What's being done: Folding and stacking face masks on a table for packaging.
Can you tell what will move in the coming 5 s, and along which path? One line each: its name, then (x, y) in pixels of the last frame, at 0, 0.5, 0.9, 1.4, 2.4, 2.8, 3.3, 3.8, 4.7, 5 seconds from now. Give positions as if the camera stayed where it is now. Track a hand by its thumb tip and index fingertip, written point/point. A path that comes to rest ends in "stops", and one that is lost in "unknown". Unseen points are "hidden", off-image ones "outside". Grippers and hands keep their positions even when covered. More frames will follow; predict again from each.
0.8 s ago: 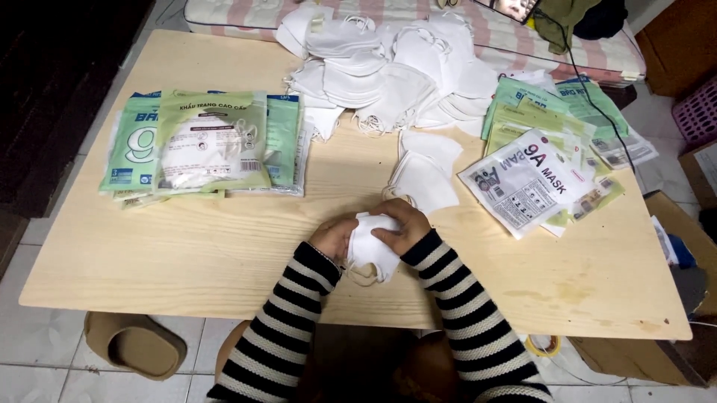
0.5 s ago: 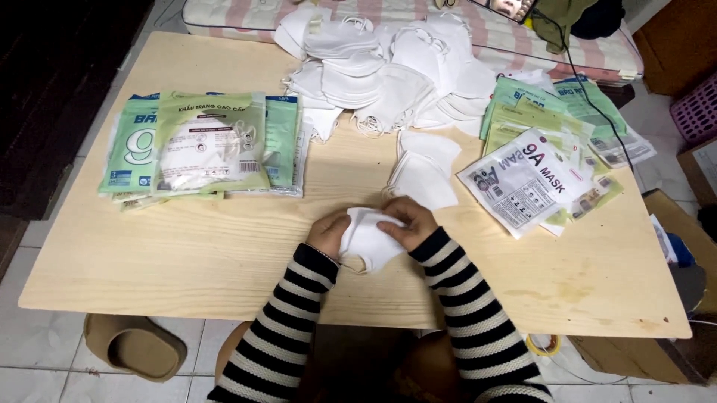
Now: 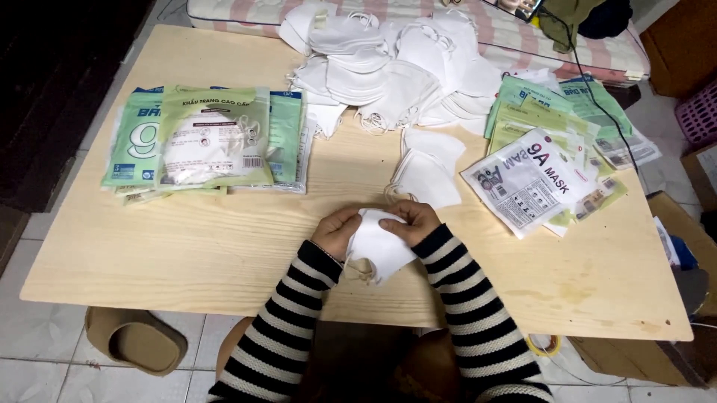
stack of white face masks: (375, 244) (377, 246) (372, 237) (362, 232) (367, 236) (367, 236) (363, 233) (373, 237) (368, 228) (368, 233)
white folded face mask: (426, 180) (426, 180) (421, 182) (415, 186) (381, 228) (377, 230) (383, 229) hidden hidden hidden
white folded face mask: hidden hidden hidden hidden (422, 175) (422, 175) (422, 175) (422, 175) (379, 221) (373, 228)
left hand: (360, 214)/(365, 209) (370, 220)/(373, 217) (355, 210)/(356, 205) (345, 209)/(347, 206) (346, 205)/(351, 203) (348, 207)/(356, 206) (348, 204)/(351, 202) (355, 212)/(357, 208) (346, 203)/(348, 198) (352, 206)/(355, 201)
right hand: (379, 222)/(383, 215) (375, 226)/(379, 220) (426, 193)/(451, 168) (436, 186)/(441, 182) (400, 204)/(402, 202) (395, 206)/(396, 204) (400, 205)/(401, 202) (427, 192)/(428, 185) (401, 210)/(405, 207) (387, 215)/(392, 214)

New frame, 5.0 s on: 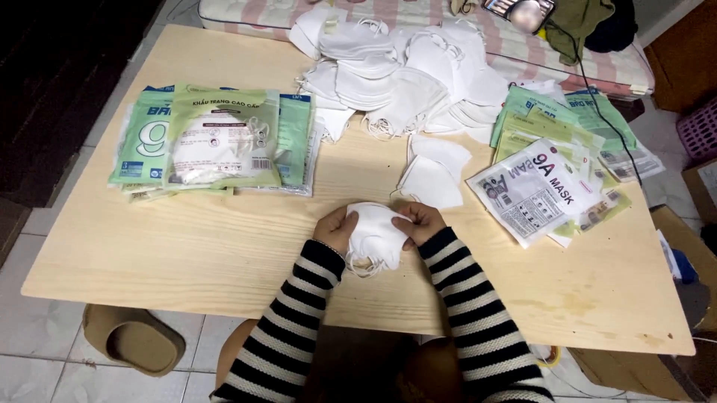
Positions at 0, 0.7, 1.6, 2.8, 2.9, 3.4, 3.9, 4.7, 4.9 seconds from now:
white folded face mask: (429, 181) (425, 184) (380, 226) hidden hidden hidden hidden hidden hidden
white folded face mask: hidden hidden (429, 179) (417, 215) (417, 217) (427, 202) (385, 238) hidden hidden
small bunch of white face masks: (444, 151) (444, 151) (444, 151) (444, 151) (444, 151) (444, 151) (444, 151) (431, 153) (427, 169)
left hand: (359, 209)/(361, 204) (357, 212)/(358, 206) (357, 201)/(360, 202) (355, 210)/(356, 203) (354, 211)/(355, 204) (350, 208)/(352, 202) (360, 208)/(364, 202) (356, 205)/(356, 198) (350, 201)/(350, 194)
right hand: (393, 219)/(397, 218) (442, 192)/(454, 182) (390, 216)/(396, 217) (422, 212)/(433, 196) (428, 207)/(431, 203) (444, 189)/(448, 186) (387, 218)/(394, 217) (426, 180)/(429, 170) (421, 193)/(422, 185)

